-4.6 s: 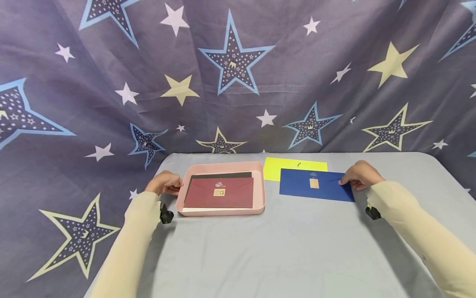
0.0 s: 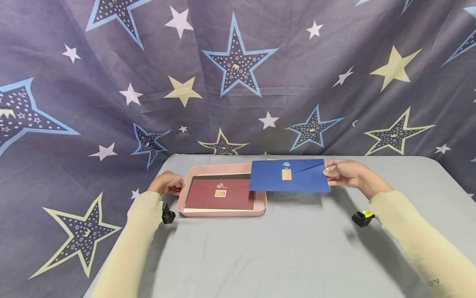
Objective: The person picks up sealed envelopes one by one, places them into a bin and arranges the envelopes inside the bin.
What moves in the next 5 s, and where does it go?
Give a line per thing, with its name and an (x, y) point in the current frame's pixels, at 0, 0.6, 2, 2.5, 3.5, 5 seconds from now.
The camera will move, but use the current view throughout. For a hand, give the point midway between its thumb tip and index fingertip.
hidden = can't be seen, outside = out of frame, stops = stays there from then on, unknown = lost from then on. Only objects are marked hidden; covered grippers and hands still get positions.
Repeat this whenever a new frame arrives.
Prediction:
blue envelope: (289, 175) (280, 174) (263, 176) (258, 179) (248, 182) (234, 186)
right hand: (315, 170) (306, 167) (288, 166) (281, 168) (270, 173) (258, 178)

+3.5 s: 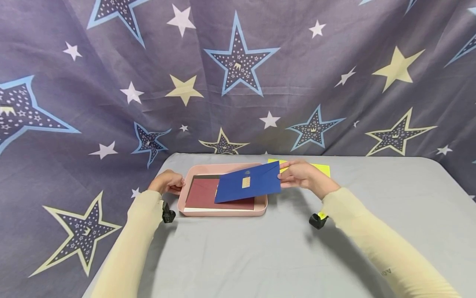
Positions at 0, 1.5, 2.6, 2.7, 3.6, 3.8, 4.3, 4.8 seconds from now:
blue envelope: (248, 182) (234, 185) (225, 186) (225, 187) (221, 189) stops
right hand: (271, 173) (259, 178) (251, 181) (250, 182) (248, 184) (248, 184) stops

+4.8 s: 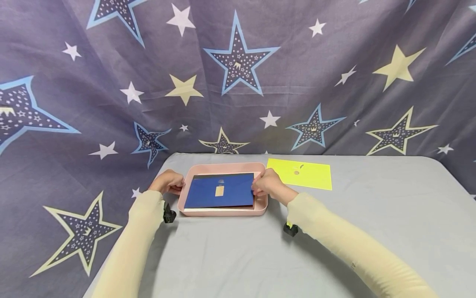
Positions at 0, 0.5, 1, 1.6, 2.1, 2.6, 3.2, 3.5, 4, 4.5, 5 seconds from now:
right hand: (247, 187) (247, 187) (247, 187) (247, 185) (273, 168) (299, 168) (314, 169) (316, 172) stops

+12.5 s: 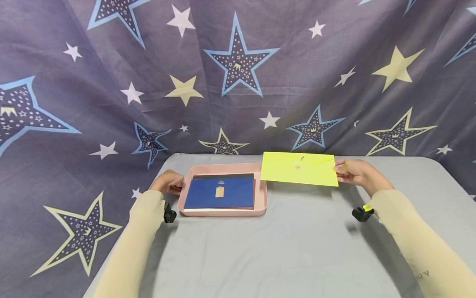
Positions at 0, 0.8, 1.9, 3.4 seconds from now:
yellow envelope: (299, 168) (270, 174) (241, 182) (222, 192)
right hand: (323, 168) (295, 165) (264, 172) (250, 184)

